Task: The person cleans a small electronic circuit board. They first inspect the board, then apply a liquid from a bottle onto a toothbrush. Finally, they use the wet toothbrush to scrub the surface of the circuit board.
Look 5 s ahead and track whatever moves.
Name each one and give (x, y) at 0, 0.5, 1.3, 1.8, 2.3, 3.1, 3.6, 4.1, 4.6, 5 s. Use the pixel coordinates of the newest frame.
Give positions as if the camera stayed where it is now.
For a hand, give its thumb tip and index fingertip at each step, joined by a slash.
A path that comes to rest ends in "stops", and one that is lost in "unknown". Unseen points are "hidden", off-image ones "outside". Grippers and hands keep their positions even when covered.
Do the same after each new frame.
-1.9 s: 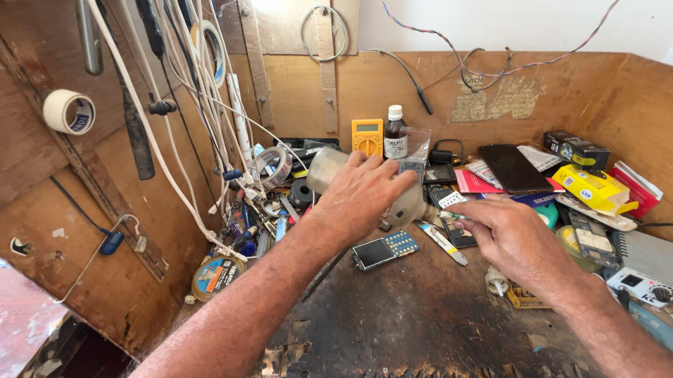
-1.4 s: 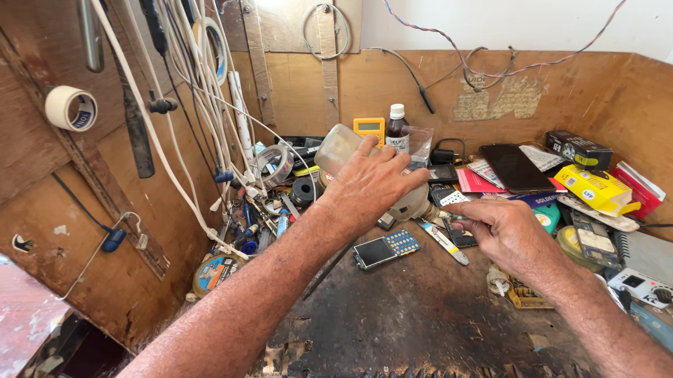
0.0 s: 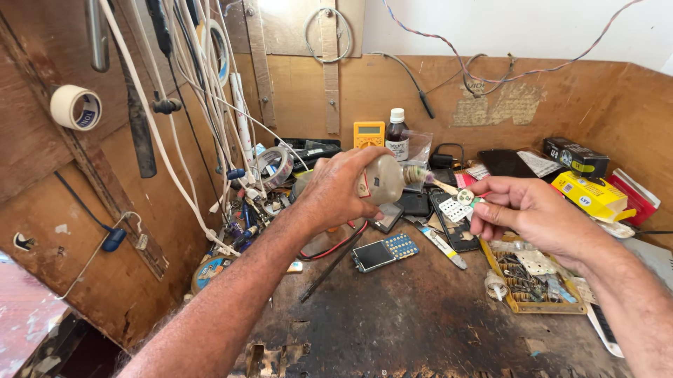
translucent plastic bottle: (363, 184) (368, 173) (382, 188) (409, 191) (400, 200) (396, 204) (393, 206) (391, 207) stops
white spray nozzle cap: (495, 286) (495, 286) (503, 219) (510, 156) (466, 183) (453, 192) (464, 195) (452, 197) stops
green and white toothbrush: (463, 196) (505, 229) (500, 242) (558, 152) (490, 166) (482, 177) (492, 184) (471, 181) (474, 183) (472, 187)
left hand: (378, 222)/(388, 155) (407, 184)/(386, 130) (419, 196)/(398, 149) (443, 227)/(426, 158) (429, 238)/(427, 169) (418, 239)/(421, 175) (418, 242)/(421, 178) (413, 242)/(418, 180) stops
right hand: (476, 206)/(466, 204) (493, 252)/(493, 247) (485, 266)/(504, 263) (501, 162)/(501, 158) (453, 186)/(462, 180) (457, 192)/(459, 196) (458, 200)/(458, 186) (450, 191)/(451, 194) (451, 191)/(451, 203) (450, 194)/(445, 205)

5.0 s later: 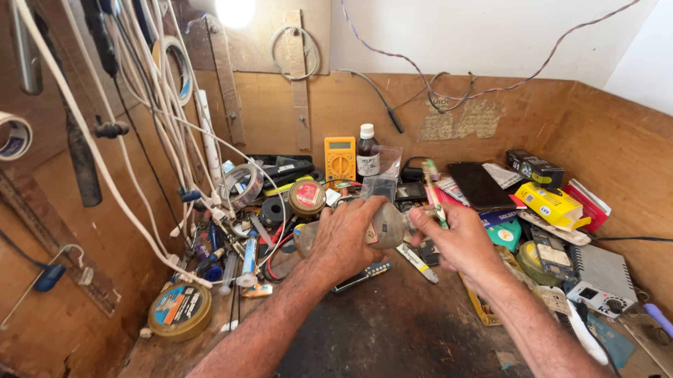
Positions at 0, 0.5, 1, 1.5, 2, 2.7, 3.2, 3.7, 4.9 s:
translucent plastic bottle: (357, 231) (415, 146) (439, 136) (440, 139) (416, 150) stops
white spray nozzle cap: (417, 217) (432, 82) (448, 85) (451, 96) (426, 107) stops
green and white toothbrush: (436, 204) (459, 242) (438, 247) (444, 242) (421, 249) (383, 282) (378, 269) (383, 277) (387, 266)
left hand: (384, 260)/(383, 202) (445, 146)/(400, 115) (464, 135)/(422, 121) (456, 152)/(413, 131) (364, 275)/(355, 250) (356, 288)/(338, 239) (356, 288)/(340, 244) (354, 288)/(338, 246) (359, 280)/(345, 242)
right hand: (415, 212)/(412, 222) (444, 237)/(447, 230) (426, 242)/(434, 236) (432, 236)/(440, 232) (417, 247)/(419, 243) (385, 281)/(379, 259) (382, 277)/(377, 258) (378, 284)/(367, 258) (394, 276)/(385, 257)

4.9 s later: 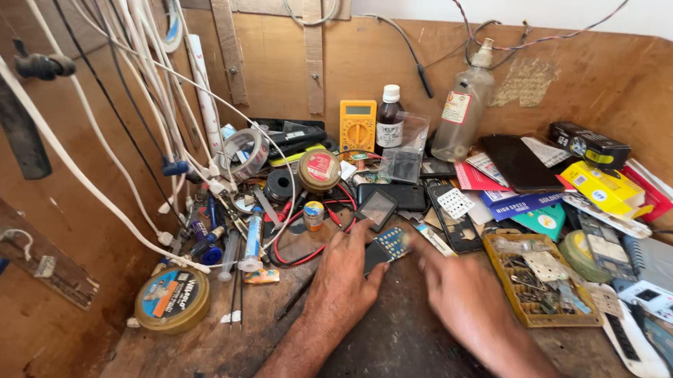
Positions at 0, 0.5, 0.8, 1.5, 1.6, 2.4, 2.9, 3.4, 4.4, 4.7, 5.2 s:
green and white toothbrush: (414, 253) (411, 244) (410, 249) (417, 250) (410, 244) (409, 249) (411, 259) (421, 264) (401, 262) (417, 243) (413, 244)
right hand: (423, 265)/(411, 241) (413, 253)/(401, 231) (418, 252)/(402, 226) (419, 258)/(408, 231) (417, 264)/(403, 236) (413, 265)/(397, 237) (405, 268)/(394, 243) (429, 277)/(419, 251) (410, 265)/(397, 236) (415, 258)/(402, 233) (415, 264)/(399, 236)

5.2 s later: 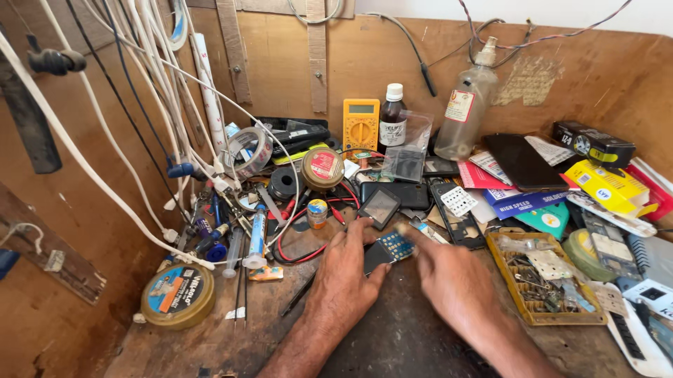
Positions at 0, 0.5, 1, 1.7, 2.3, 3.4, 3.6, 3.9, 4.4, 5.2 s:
green and white toothbrush: (414, 244) (407, 256) (408, 258) (408, 262) (409, 252) (415, 251) (420, 245) (411, 249) (403, 263) (430, 267)
right hand: (417, 263)/(401, 235) (416, 261)/(403, 235) (420, 263)/(407, 234) (420, 256)/(407, 235) (413, 261)/(398, 236) (419, 261)/(405, 235) (425, 261)/(411, 235) (422, 259)/(409, 237) (409, 266)/(394, 236) (429, 282)/(419, 254)

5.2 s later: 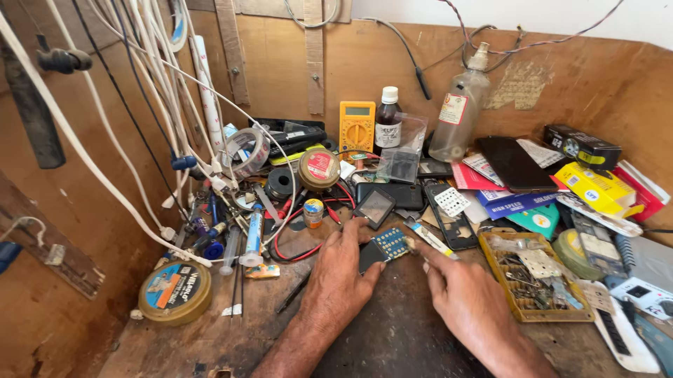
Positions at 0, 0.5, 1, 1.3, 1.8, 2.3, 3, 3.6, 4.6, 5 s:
green and white toothbrush: (425, 265) (404, 254) (414, 257) (410, 254) (407, 262) (392, 254) (401, 253) (411, 251) (403, 249) (394, 258)
right hand: (424, 279)/(414, 252) (405, 262)/(391, 234) (427, 265)/(411, 241) (416, 260)/(408, 232) (408, 270)/(397, 249) (399, 266)/(387, 242) (403, 264)/(393, 242) (412, 260)/(401, 235) (406, 257)/(394, 230) (405, 270)/(393, 243)

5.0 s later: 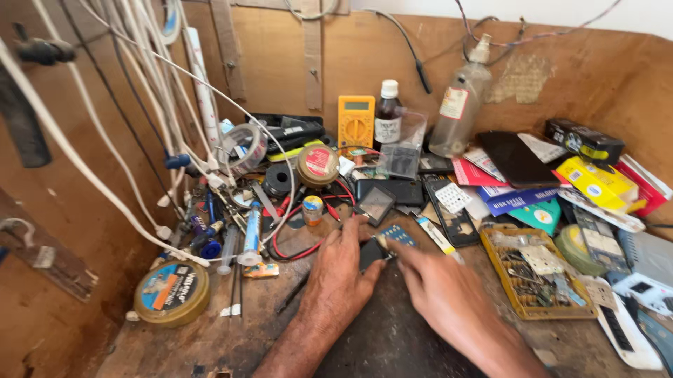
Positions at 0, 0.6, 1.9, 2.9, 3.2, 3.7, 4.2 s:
green and white toothbrush: (396, 257) (446, 252) (447, 247) (433, 234) (425, 231) (423, 243) (431, 235)
blue phone circuit board with screen: (383, 246) (382, 241) (388, 251) (395, 260) stops
left hand: (380, 264)/(364, 219) (383, 259)/(365, 215) (396, 237)/(398, 220) (404, 247)/(409, 229) (403, 247)/(409, 227) (405, 247)/(408, 227) (401, 244)/(402, 224)
right hand: (408, 269)/(395, 241) (448, 267)/(444, 239) (443, 255)/(443, 224) (426, 243)/(422, 211) (425, 246)/(424, 221) (425, 246)/(425, 219) (426, 239)/(423, 212)

